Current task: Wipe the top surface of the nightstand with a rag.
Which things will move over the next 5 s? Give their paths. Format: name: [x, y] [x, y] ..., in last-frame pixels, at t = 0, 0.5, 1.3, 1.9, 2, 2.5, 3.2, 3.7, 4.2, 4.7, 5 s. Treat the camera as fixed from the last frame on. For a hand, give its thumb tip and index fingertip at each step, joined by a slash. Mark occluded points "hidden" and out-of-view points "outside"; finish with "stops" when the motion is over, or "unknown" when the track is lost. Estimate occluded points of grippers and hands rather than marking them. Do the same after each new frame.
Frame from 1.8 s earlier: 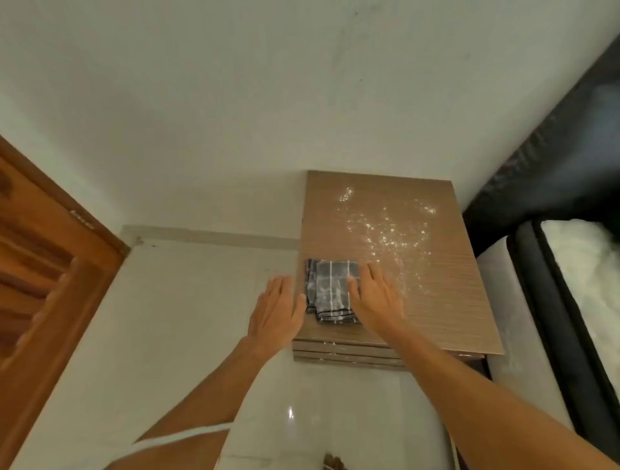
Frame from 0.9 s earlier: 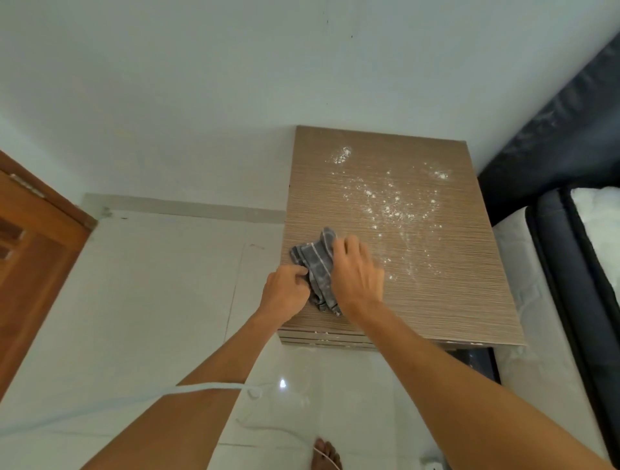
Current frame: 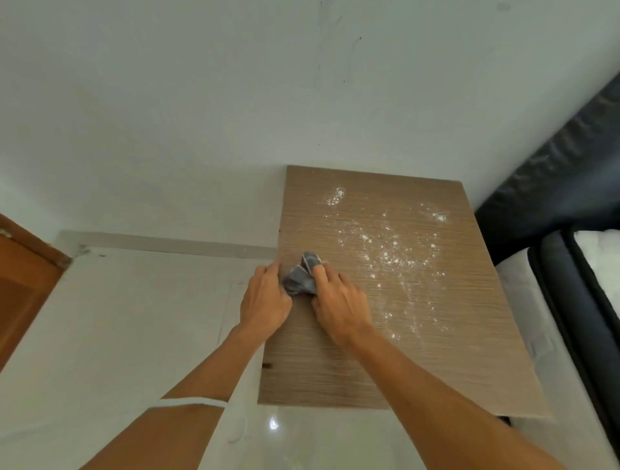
gray checked rag: [302, 277] [317, 170] [295, 214] [286, 322] [285, 344] [317, 381] [344, 179] [322, 204] [327, 205] [327, 280] [316, 354]
left hand: [281, 285]/[282, 266] [290, 255]/[288, 241] [283, 262]/[278, 237] [260, 322]/[281, 319] [258, 327]/[281, 314] [280, 320]/[289, 311] [322, 282]/[315, 241] [320, 282]/[315, 237] [319, 281]/[314, 240] [308, 296]/[305, 254] [307, 310]/[307, 272]
right hand: [322, 298]/[318, 279] [333, 184]/[328, 167] [305, 219]/[296, 198] [306, 338]/[283, 308] [302, 364]/[281, 331] [336, 389]/[306, 361] [357, 183]/[349, 159] [327, 203]/[314, 188] [336, 209]/[329, 190] [339, 291]/[331, 264] [336, 375]/[318, 338]

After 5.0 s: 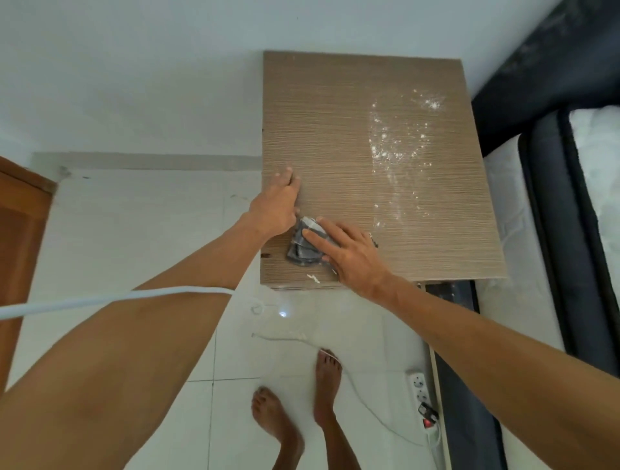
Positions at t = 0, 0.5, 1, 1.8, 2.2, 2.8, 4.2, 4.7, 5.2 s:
gray checked rag: [308, 244] [331, 251] [364, 202] [355, 67] [346, 106] [352, 200] [376, 262] [409, 77] [386, 82]
left hand: [297, 208]/[295, 171] [297, 228]/[298, 191] [334, 203]/[326, 169] [342, 177]/[336, 140] [343, 177]/[336, 140] [329, 200]/[328, 162] [352, 211]/[348, 180] [384, 170]/[376, 132] [382, 170]/[374, 130]
right hand: [327, 260]/[309, 230] [352, 258]/[329, 227] [380, 204]/[358, 177] [368, 67]/[359, 44] [356, 113]/[350, 89] [366, 213]/[354, 186] [393, 262]/[371, 237] [428, 84]/[420, 51] [396, 86]/[392, 65]

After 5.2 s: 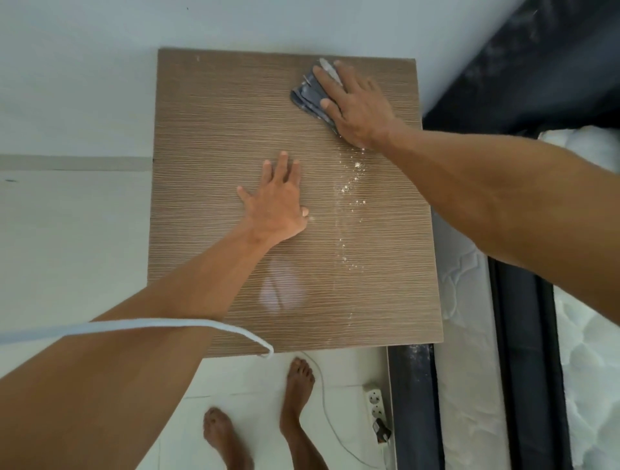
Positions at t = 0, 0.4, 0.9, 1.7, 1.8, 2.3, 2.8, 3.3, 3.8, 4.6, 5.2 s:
gray checked rag: [314, 94] [314, 172] [301, 291] [330, 340] [335, 312] [317, 329] [375, 158] [356, 75] [357, 135] [361, 144] [332, 324]
left hand: [305, 209]/[296, 158] [303, 210]/[288, 161] [278, 273]/[276, 225] [276, 325]/[274, 276] [279, 320]/[277, 272] [288, 272]/[287, 233] [337, 216]/[330, 171] [351, 188]/[345, 134] [351, 188]/[342, 136] [345, 192]/[333, 142] [309, 295]/[312, 247]
right hand: [325, 100]/[322, 70] [323, 184]/[318, 152] [312, 308]/[307, 272] [338, 348]/[330, 308] [347, 320]/[336, 277] [339, 352]/[313, 305] [394, 173]/[385, 129] [364, 91]/[364, 55] [375, 152]/[363, 120] [367, 162]/[364, 128] [367, 354]/[334, 313]

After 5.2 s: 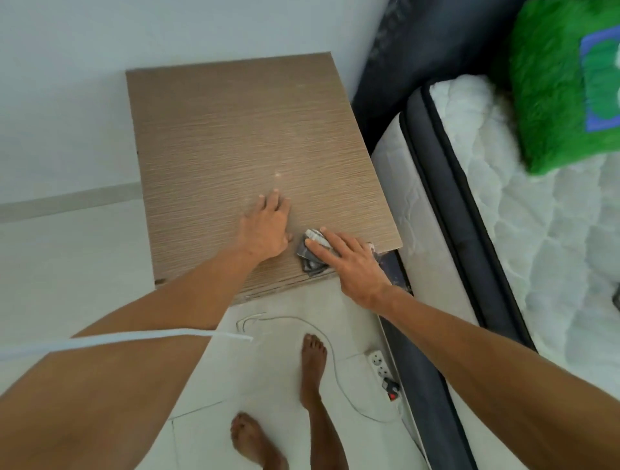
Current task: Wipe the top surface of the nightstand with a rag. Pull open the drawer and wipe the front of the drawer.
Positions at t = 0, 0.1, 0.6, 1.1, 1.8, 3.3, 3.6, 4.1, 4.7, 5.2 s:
gray checked rag: [314, 253] [317, 274] [311, 244] [262, 336] [233, 322] [367, 267] [404, 276] [307, 330] [255, 326] [210, 309]
wood-grain drawer: [290, 283] [290, 283] [290, 283] [290, 283] [292, 281] [285, 290] [288, 290] [286, 299] [283, 303] [284, 304]
left hand: [290, 234]/[284, 197] [290, 247]/[286, 210] [253, 281]/[258, 245] [223, 343]/[223, 302] [192, 337]/[191, 308] [257, 337]/[252, 297] [249, 337]/[247, 298] [195, 332]/[194, 313] [196, 321]/[192, 312] [186, 317]/[186, 315]
right hand: [348, 273]/[312, 239] [350, 288]/[311, 259] [327, 266]/[319, 234] [283, 352]/[259, 325] [255, 339]/[232, 315] [384, 283]/[373, 256] [403, 291]/[409, 270] [315, 340]/[320, 308] [260, 328]/[264, 322] [215, 312]/[214, 305]

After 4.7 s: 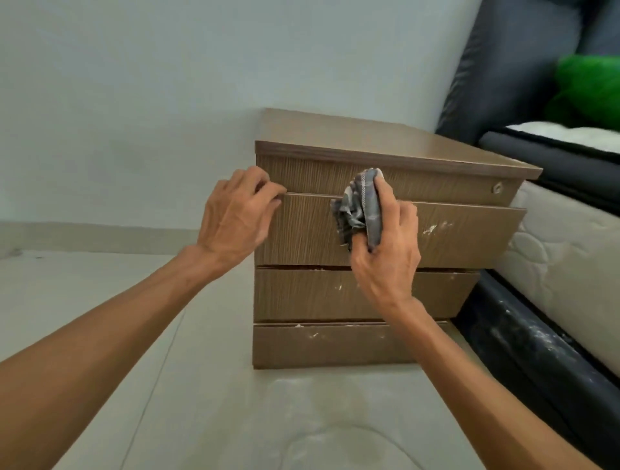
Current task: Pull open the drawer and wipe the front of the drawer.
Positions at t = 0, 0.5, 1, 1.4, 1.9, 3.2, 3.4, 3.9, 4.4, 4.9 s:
gray checked rag: [359, 209] [295, 203] [329, 216] [464, 213] [503, 231] [316, 250] [333, 247] [289, 271] [363, 281] [481, 283]
wood-grain drawer: [363, 295] [363, 295] [363, 295] [363, 295] [363, 295] [363, 295] [369, 296] [369, 303] stops
left hand: [277, 201]/[276, 191] [265, 200]/[265, 196] [280, 207]/[286, 188] [302, 209]/[311, 189] [302, 209]/[311, 188] [236, 259]/[247, 251] [257, 282]/[268, 258] [259, 285]/[265, 278] [284, 283]/[285, 275] [285, 282]/[284, 277]
right hand: [361, 229]/[381, 178] [293, 229]/[306, 183] [317, 236]/[326, 201] [445, 225]/[487, 201] [502, 228]/[541, 227] [316, 268]/[294, 237] [338, 272]/[325, 235] [292, 295]/[291, 262] [362, 303]/[363, 272] [481, 302]/[485, 279]

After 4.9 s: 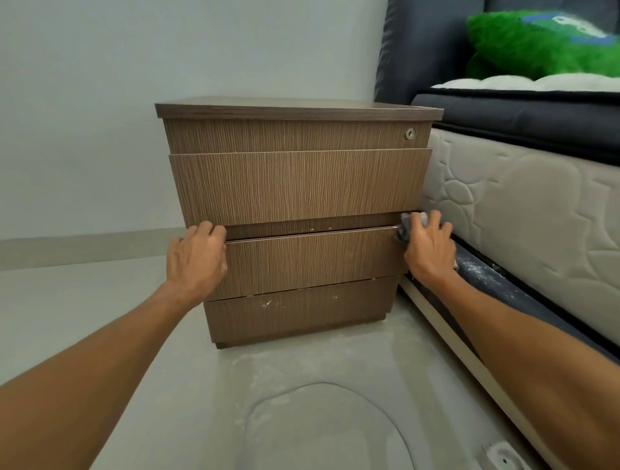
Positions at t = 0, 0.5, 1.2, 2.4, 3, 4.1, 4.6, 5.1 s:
gray checked rag: [413, 228] [375, 240] [251, 283] [397, 285] [368, 289] [228, 296] [276, 295] [355, 286]
left hand: [219, 248]/[218, 243] [218, 234]/[223, 237] [210, 218]/[218, 240] [212, 262]/[216, 243] [209, 290]/[216, 255] [213, 331]/[211, 312] [213, 345]/[214, 316] [221, 347]/[220, 317]
right hand: [415, 246]/[416, 224] [360, 235]/[393, 233] [226, 297]/[205, 267] [399, 285]/[414, 267] [364, 283]/[382, 266] [233, 317]/[231, 288] [283, 321]/[277, 294] [358, 310]/[355, 283]

